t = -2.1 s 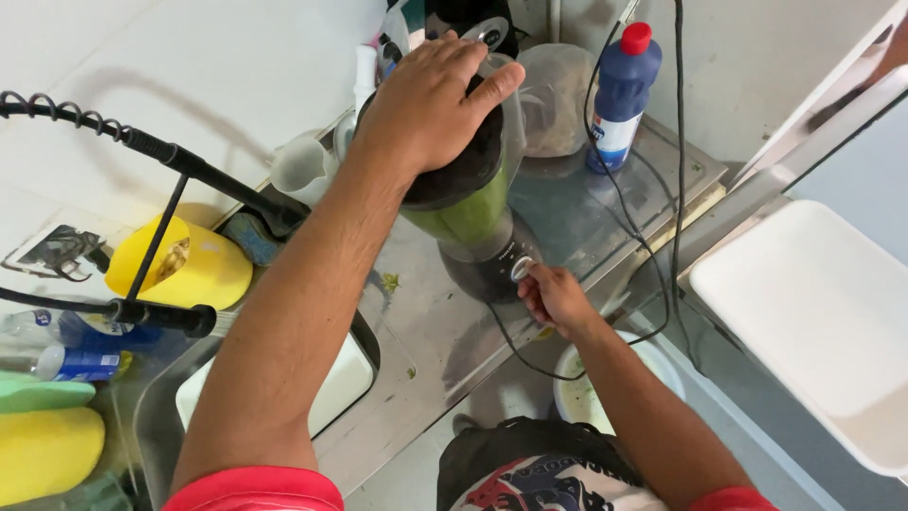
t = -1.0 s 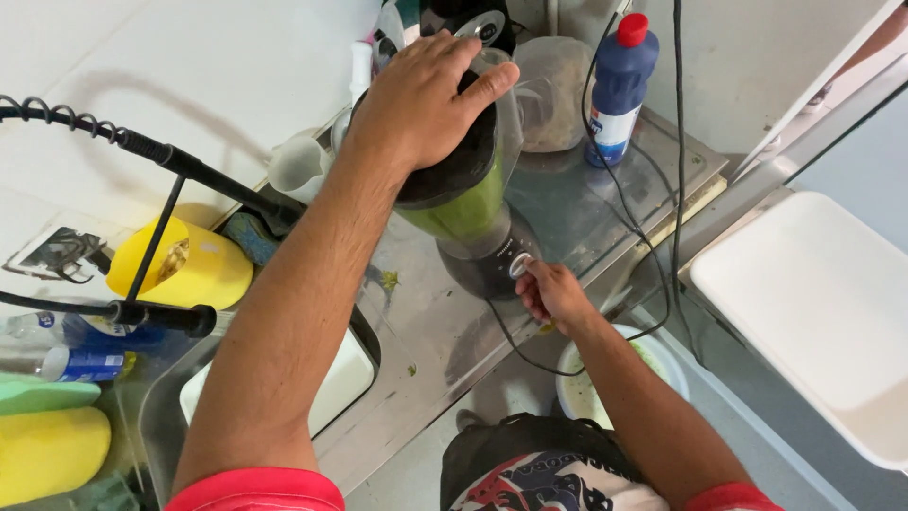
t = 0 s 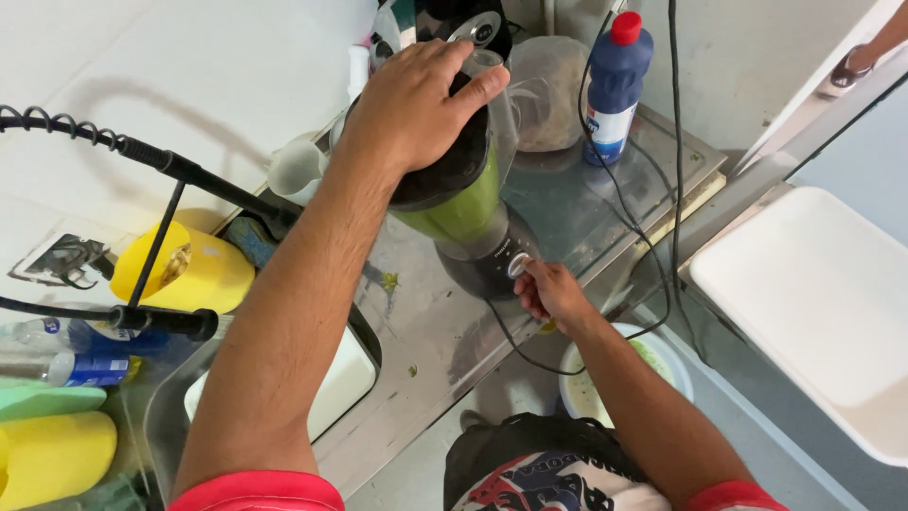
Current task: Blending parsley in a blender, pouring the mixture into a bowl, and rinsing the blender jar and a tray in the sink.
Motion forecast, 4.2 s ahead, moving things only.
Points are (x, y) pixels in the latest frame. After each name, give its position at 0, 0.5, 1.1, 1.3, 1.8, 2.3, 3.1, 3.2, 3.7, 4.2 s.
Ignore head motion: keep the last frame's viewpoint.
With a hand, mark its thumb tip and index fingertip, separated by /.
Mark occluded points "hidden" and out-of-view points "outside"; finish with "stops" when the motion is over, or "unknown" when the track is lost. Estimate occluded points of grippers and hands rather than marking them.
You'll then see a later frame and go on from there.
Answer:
clear blender jar: (460, 212) (460, 212) (460, 212) (460, 212) (460, 212) (460, 212) (455, 193) (460, 200) (471, 194) (470, 229)
black blender lid: (436, 155) (436, 155) (436, 155) (436, 155) (436, 155) (436, 155) (436, 155) (436, 155) (441, 124) (449, 155)
left hand: (497, 80)/(465, 40) (501, 95)/(469, 40) (503, 95)/(473, 41) (503, 94)/(473, 39) (507, 88)/(475, 40) (511, 91)/(471, 59) (280, 14)/(326, 39) (284, 106)/(318, 118) (454, 380)/(452, 374) (385, 451)/(381, 432)
right hand: (526, 256)/(520, 291) (526, 257)/(519, 291) (527, 257)/(518, 291) (527, 258)/(519, 290) (522, 271)/(523, 291) (531, 267)/(540, 262) (503, 86)/(504, 50) (498, 82)/(486, 53) (454, 73)/(451, 63) (522, 50)/(548, 64)

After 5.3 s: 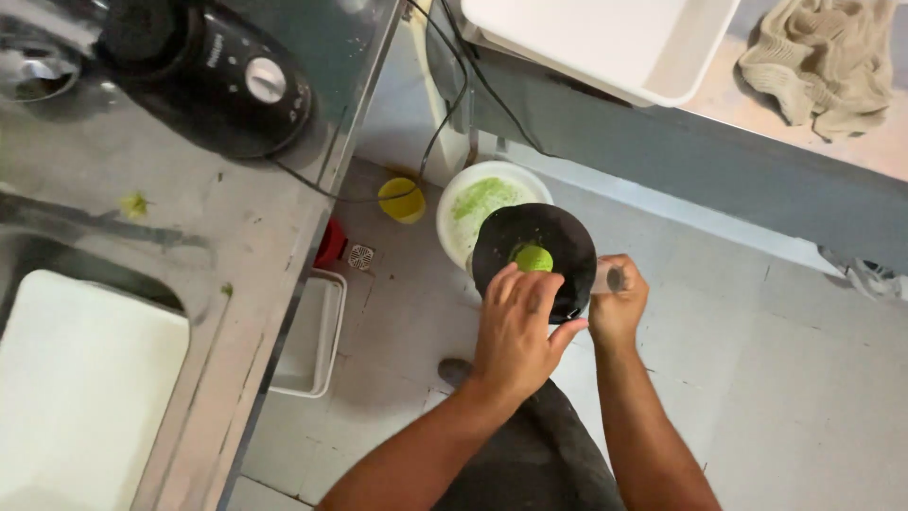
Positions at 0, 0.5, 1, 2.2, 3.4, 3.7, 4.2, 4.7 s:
clear blender jar: (539, 277) (528, 236) (515, 232) (516, 238) outside outside outside outside
black blender lid: (533, 260) (454, 244) (461, 238) (437, 314) outside outside outside outside
left hand: (585, 321)/(559, 277) (475, 267)/(453, 252) (473, 253)/(457, 246) (434, 336)/(421, 320) outside outside outside outside
right hand: (589, 268)/(592, 273) (563, 245)/(561, 241) (543, 234)/(545, 234) (523, 268)/(538, 260) outside outside (32, 383)/(33, 368) (23, 395)/(39, 375)

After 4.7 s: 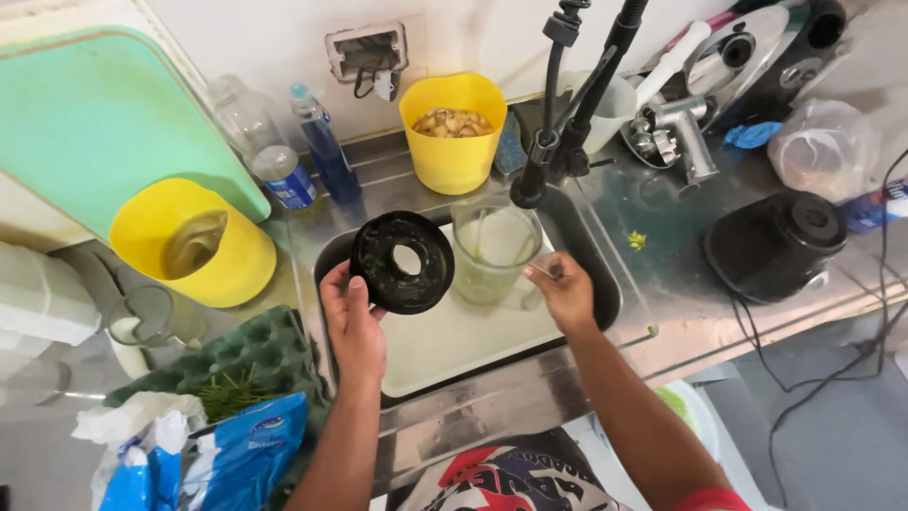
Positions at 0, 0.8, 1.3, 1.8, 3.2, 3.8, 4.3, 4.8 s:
clear blender jar: (492, 253) (499, 273) (501, 264) (502, 266) (501, 274) (506, 270) (501, 263) (504, 277)
black blender lid: (403, 261) (527, 229) (528, 210) (496, 205) (525, 228) (503, 218) (499, 219) (510, 225)
left hand: (352, 282)/(350, 267) (486, 214)/(496, 201) (488, 187)/(504, 173) (473, 179)/(477, 165) (478, 204)/(482, 197) (471, 182)/(473, 177) (485, 156)/(492, 155) (487, 182)/(498, 174)
right hand: (529, 269)/(546, 270) (528, 280)/(544, 284) stops

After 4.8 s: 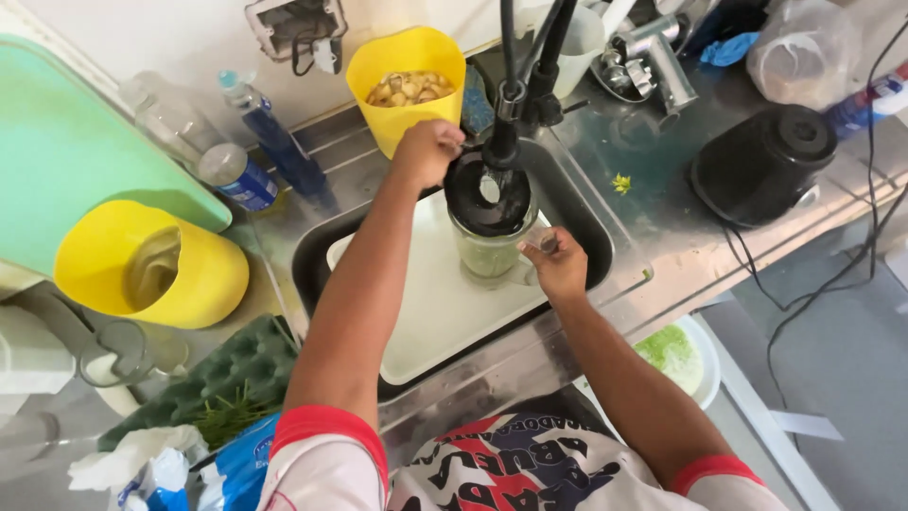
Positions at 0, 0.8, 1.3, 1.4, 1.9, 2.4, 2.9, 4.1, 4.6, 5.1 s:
clear blender jar: (491, 246) (497, 240) (493, 232) (494, 234) (496, 228) (498, 238) (475, 226) (503, 181) (495, 197) (489, 205)
black blender lid: (488, 192) (499, 193) (498, 169) (502, 176) (482, 161) (486, 184) (451, 192) (554, 325) (602, 306) (602, 306)
left hand: (456, 149)/(466, 138) (458, 165)/(466, 158) (447, 157)/(455, 143) (457, 162)/(460, 148) (438, 134)/(448, 119) (443, 149)/(450, 143) (449, 119)/(454, 123) (522, 310)/(521, 296) (513, 221)/(509, 220) (496, 168)/(500, 190)
right hand: (521, 246)/(539, 246) (532, 245)/(549, 249) (526, 242)/(543, 245) (527, 243)/(545, 245) (528, 241)/(546, 245) (531, 242)/(549, 246) (506, 242)/(525, 240) (543, 185)/(564, 183) (530, 205)/(545, 198) (518, 207)/(532, 199)

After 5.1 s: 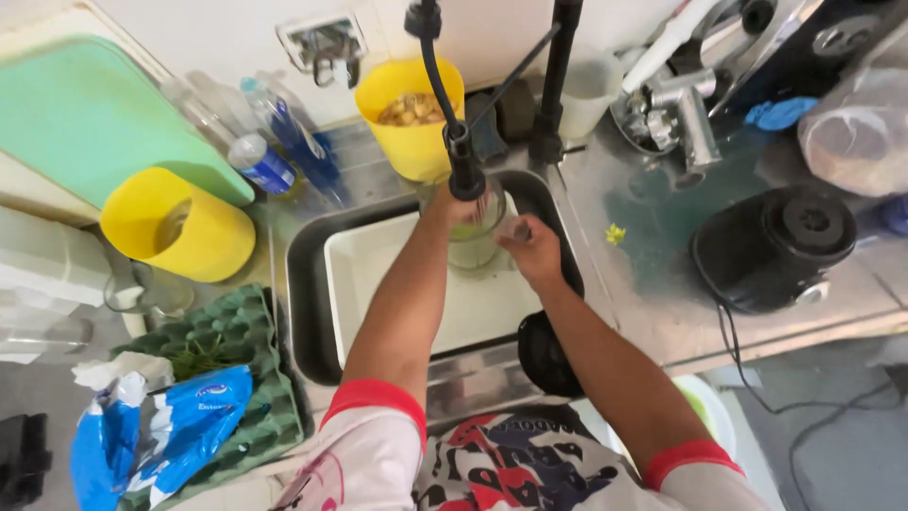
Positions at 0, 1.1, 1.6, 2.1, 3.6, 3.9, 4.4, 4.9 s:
left hand: (493, 194)/(494, 215) (500, 195)/(509, 215) (480, 219)/(488, 218) (501, 189)/(501, 208) (377, 322)/(371, 311) (383, 318)/(376, 307) (372, 325)/(366, 314) (352, 334)/(346, 323)
right hand: (497, 236)/(514, 231) (504, 240)/(518, 236) (499, 241)/(515, 238) (499, 244)/(515, 241) (508, 253)/(523, 250) (497, 255)/(515, 253) (489, 265)/(508, 265) (480, 263)/(499, 265)

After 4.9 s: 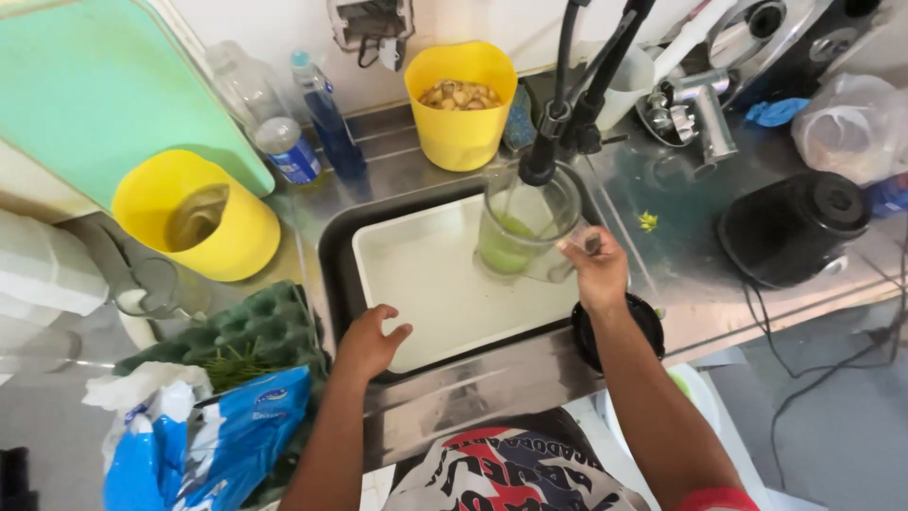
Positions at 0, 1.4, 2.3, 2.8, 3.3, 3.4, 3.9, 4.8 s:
clear blender jar: (524, 221) (529, 269) (770, 446) (726, 458) (729, 477) (733, 474) (741, 475) (711, 340)
left hand: (409, 325)/(395, 314) (400, 348)/(388, 332) (517, 362)/(482, 340) (546, 366)/(522, 340) (542, 365)/(514, 342) (546, 365)/(518, 342) (540, 372)/(512, 345) (520, 369)/(505, 345)
right hand: (550, 244)/(571, 244) (591, 315)/(609, 286) (784, 488)/(808, 486) (730, 454)/(745, 460) (728, 443)/(748, 453) (731, 439)/(751, 451) (745, 438)/(769, 455) (835, 385)/(812, 359)

